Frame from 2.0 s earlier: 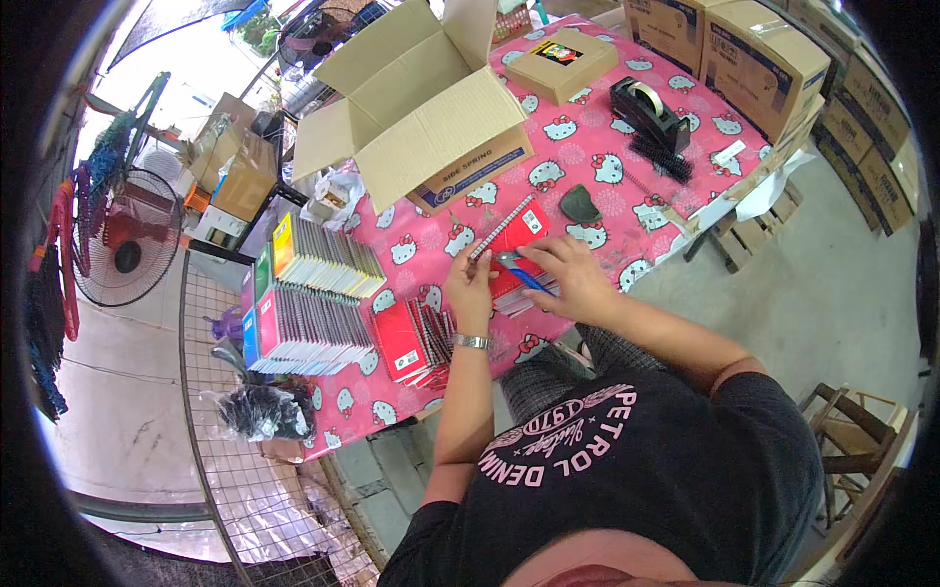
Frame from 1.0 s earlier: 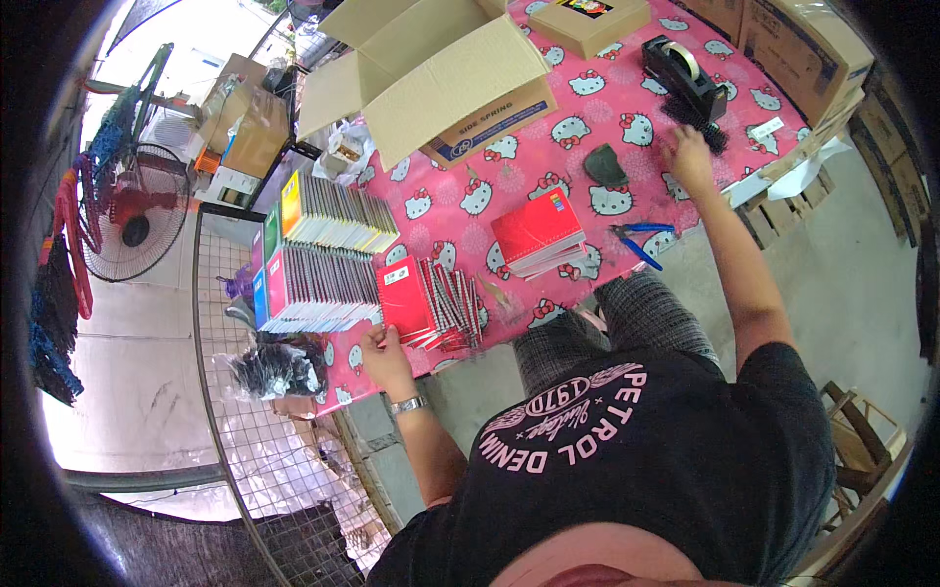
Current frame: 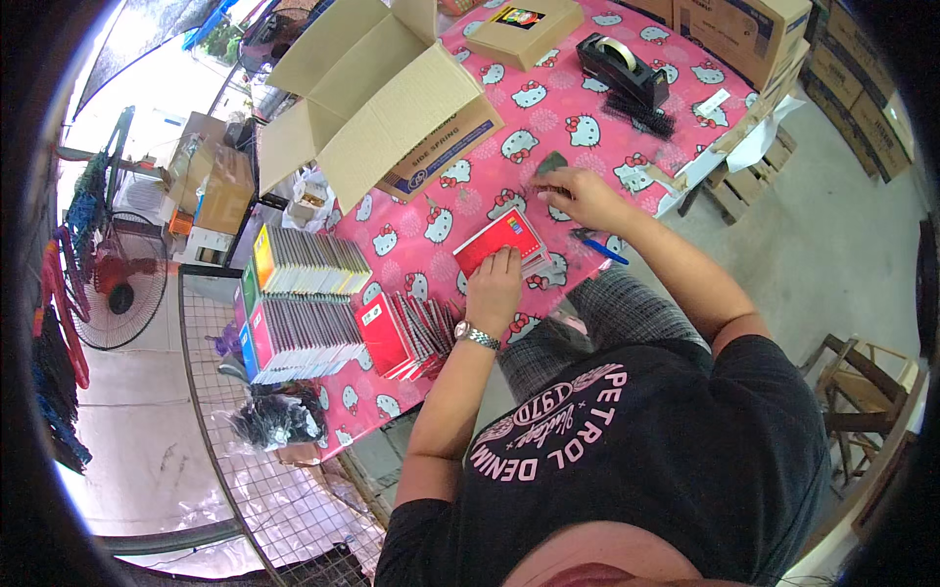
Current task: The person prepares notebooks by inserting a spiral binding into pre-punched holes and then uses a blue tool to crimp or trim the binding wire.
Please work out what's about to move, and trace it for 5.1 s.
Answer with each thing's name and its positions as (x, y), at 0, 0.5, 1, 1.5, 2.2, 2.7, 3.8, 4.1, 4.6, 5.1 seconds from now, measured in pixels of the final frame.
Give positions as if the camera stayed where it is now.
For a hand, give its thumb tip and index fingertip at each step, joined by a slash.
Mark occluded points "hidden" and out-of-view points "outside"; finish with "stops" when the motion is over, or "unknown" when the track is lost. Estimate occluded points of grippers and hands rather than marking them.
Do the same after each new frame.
blue-handled pliers: (596, 245) (596, 245) (596, 245) (596, 245) (596, 245) (596, 245) (596, 245) (591, 241) (473, 261) (570, 226)
dark green pad tool: (551, 166) (551, 166) (551, 166) (551, 166) (510, 209) (517, 203) (539, 171) (566, 176) stops
red notebook: (496, 242) (510, 231) (512, 237) (514, 231) (507, 242) (504, 238) (493, 232) (491, 218) (485, 208) (395, 273)
black spiral wire: hidden hidden hidden (543, 229) (528, 231) (524, 227) (488, 222) (479, 204) (474, 202) (399, 268)
left hand: (515, 268)/(517, 247) (494, 233)/(484, 224) (499, 233)/(488, 223) (510, 236)/(499, 222) (504, 243)/(483, 235) (502, 242)/(480, 231) (480, 233)/(464, 229) (456, 237)/(453, 233) (454, 244)/(448, 230) (365, 290)/(363, 281)
right hand: (547, 199)/(534, 183) (523, 217)/(511, 204) (526, 225)/(513, 214) (516, 204)/(515, 201) (516, 201)/(503, 203) (519, 218)/(527, 213) (539, 191)/(545, 176) (600, 258)/(595, 222) (488, 274)/(477, 236) (575, 245)/(572, 216)

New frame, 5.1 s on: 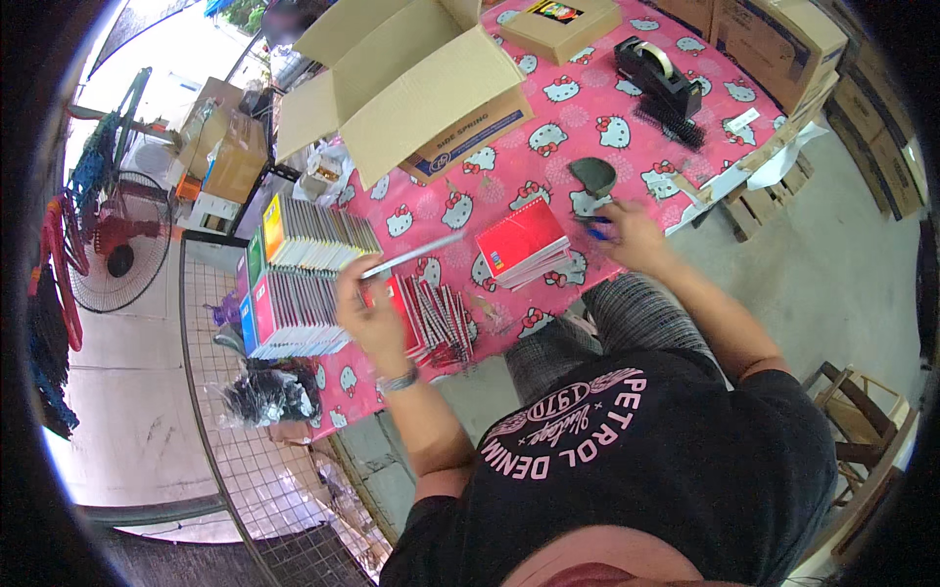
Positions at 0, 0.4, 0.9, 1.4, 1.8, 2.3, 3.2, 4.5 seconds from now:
blue-handled pliers: (595, 226) (659, 224) stops
red notebook: (413, 257) (403, 302) (393, 317) stops
left hand: (378, 272)/(377, 263) (402, 265)/(396, 254) (527, 221)/(516, 210) (526, 214)/(522, 223) (515, 209)/(516, 221) (511, 208)/(514, 220) (502, 207)/(506, 208) (512, 261)/(515, 243)
right hand: (596, 245)/(595, 216) (655, 128)/(659, 113) (646, 122)/(652, 112) (558, 248)/(548, 196) (564, 252)/(538, 196) (561, 246)/(541, 189) (562, 246)/(564, 240) (662, 130)/(665, 119)

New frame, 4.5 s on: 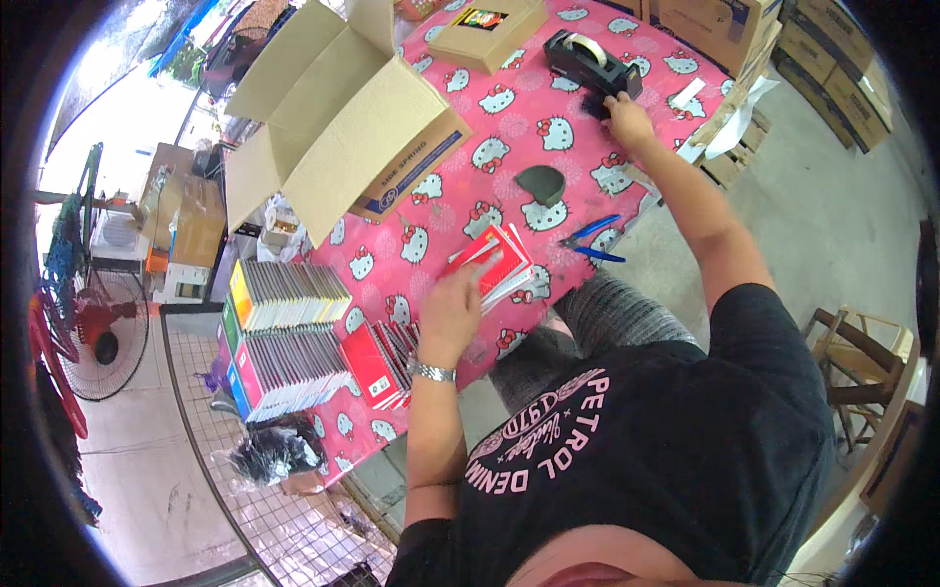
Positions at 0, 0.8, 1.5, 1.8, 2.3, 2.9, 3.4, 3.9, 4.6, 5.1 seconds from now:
blue-handled pliers: (586, 241) (586, 241) (586, 241) (586, 241) (586, 241) (586, 241) (586, 241) (586, 241) (586, 241) (532, 284)
dark green pad tool: (540, 183) (540, 183) (540, 183) (540, 183) (524, 184) (506, 219) (490, 225) (469, 233) (530, 187) (529, 185)
red notebook: (486, 258) (490, 265) (494, 257) (494, 260) (493, 255) (486, 259) (485, 256) (474, 256) (475, 238) (470, 235)
black spiral wire: hidden hidden hidden hidden hidden (509, 243) (495, 245) (471, 248) (462, 229) (459, 219)
left hand: (473, 289)/(474, 269) (490, 252)/(471, 257) (496, 263)/(477, 255) (487, 267)/(477, 253) (488, 261)/(477, 250) (500, 258)/(473, 250) (497, 256)/(469, 243) (463, 262)/(445, 251) (448, 253)/(440, 250) (442, 258)/(440, 263)
right hand: (608, 120)/(609, 107) (500, 248)/(485, 238) (499, 262)/(490, 250) (502, 256)/(491, 241) (527, 198)/(511, 186) (502, 219)/(484, 230) (487, 237)/(485, 235) (457, 240)/(458, 241) (525, 204)/(524, 174) (567, 270)/(557, 229)

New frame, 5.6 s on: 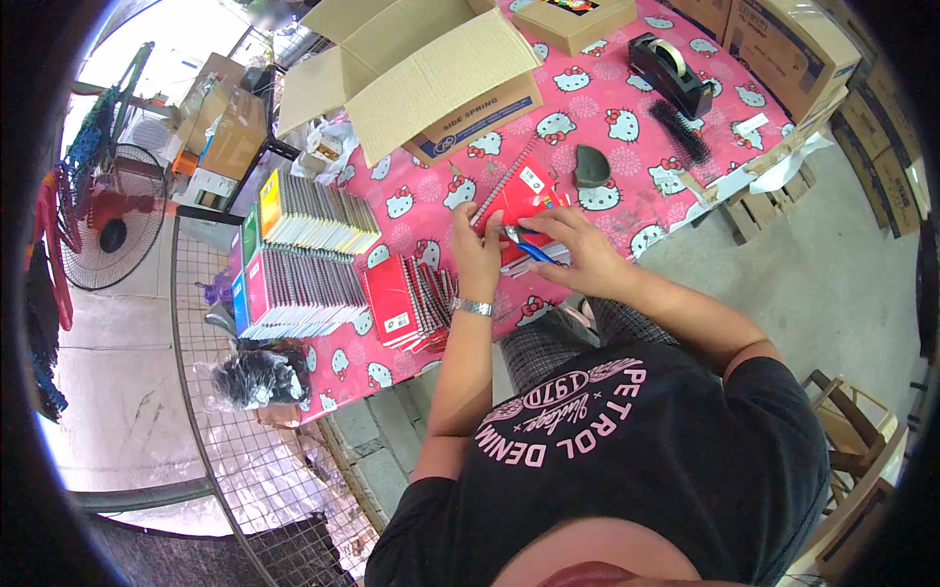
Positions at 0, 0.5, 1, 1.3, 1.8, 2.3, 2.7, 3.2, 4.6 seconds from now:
blue-handled pliers: (530, 248) (508, 248) (523, 265) (615, 225) (635, 229) stops
dark green pad tool: (590, 166) (590, 166) (590, 166) (590, 166) (590, 166) (590, 166) (590, 166) (590, 166) (576, 195)
red notebook: (514, 197) (513, 189) (503, 201) (384, 291) (384, 303) stops
black spiral wire: (504, 181) (498, 183) (503, 191) (409, 291) hidden hidden hidden hidden hidden
left hand: (490, 208)/(485, 220) (475, 229)/(475, 218) (477, 240)/(474, 227) (368, 311)/(356, 311) (597, 519)/(626, 499) (557, 248)/(553, 223) (525, 234)/(531, 219) (536, 215)/(530, 203) (571, 235)/(544, 206)
right hand: (542, 270)/(526, 220) (525, 263)/(506, 221) (518, 268)/(502, 243) (622, 239)/(617, 210) (672, 123)/(677, 117) (674, 102)/(669, 87) (574, 206)/(558, 183) (560, 209)/(550, 195) (602, 210)/(564, 203)

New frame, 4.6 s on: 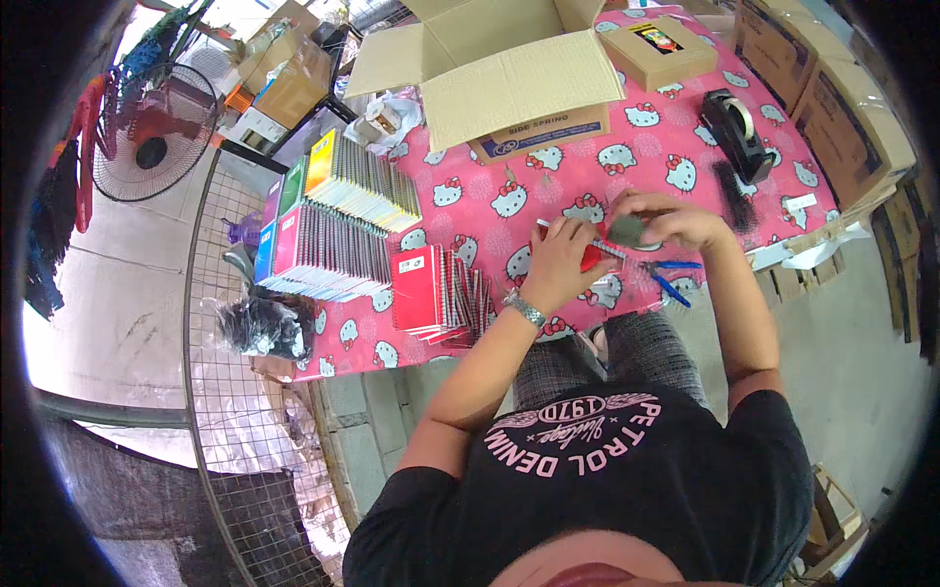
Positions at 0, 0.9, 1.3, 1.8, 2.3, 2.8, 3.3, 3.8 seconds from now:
blue-handled pliers: (667, 277) (667, 277) (667, 277) (667, 277) (667, 277) (600, 278) (589, 287) (722, 279)
dark green pad tool: (629, 230) (590, 216) (627, 195) (658, 203) stops
red notebook: (590, 249) (584, 243) (581, 241) (567, 245) (580, 223) (582, 227) (561, 215) (424, 295)
black spiral wire: (617, 252) (591, 235) (580, 225) (555, 230) (576, 205) (574, 212) (564, 211) hidden
left hand: (611, 266)/(593, 232) (573, 245)/(561, 224) (562, 233)/(553, 222) (562, 233)/(549, 212) (548, 232)/(538, 225) (551, 233)/(547, 227) (526, 243)/(522, 226) (424, 238)/(419, 221)
right hand: (651, 252)/(614, 235) (610, 229)/(580, 218) (626, 219)/(629, 190) (582, 257)/(582, 231) (635, 213)/(642, 181) (598, 292)/(600, 247) (583, 289)/(575, 261) (700, 205)/(709, 187)

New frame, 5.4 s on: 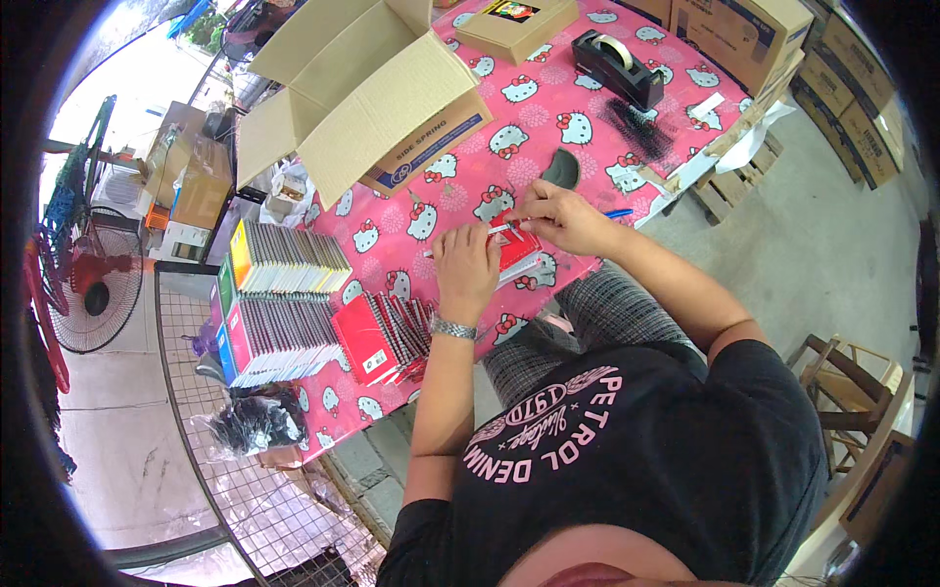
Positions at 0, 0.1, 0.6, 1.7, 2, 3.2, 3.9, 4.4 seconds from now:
blue-handled pliers: (617, 214) (617, 214) (617, 214) (617, 214) (617, 214) (617, 214) (491, 275) (495, 281)
dark green pad tool: (561, 169) (561, 169) (561, 169) (518, 184) (525, 214) (537, 176) (550, 182) (550, 182)
red notebook: (508, 242) (505, 244) (513, 245) (500, 242) (508, 250) (491, 235) (485, 224) (437, 241)
black spiral wire: hidden hidden hidden hidden (516, 239) (493, 221) (482, 207) (448, 227)
left hand: (492, 240)/(485, 227) (495, 239)/(487, 225) (505, 238)/(496, 225) (498, 244)/(479, 236) (522, 249)/(497, 233) (483, 233)/(468, 228) (466, 240)/(463, 233) (432, 271)/(425, 264)
right hand: (527, 228)/(509, 215) (527, 238)/(508, 220) (525, 232)/(518, 222) (530, 194)/(515, 185) (534, 209)/(499, 209) (540, 197)/(537, 171) (519, 290)/(502, 238) (520, 281)/(500, 245)

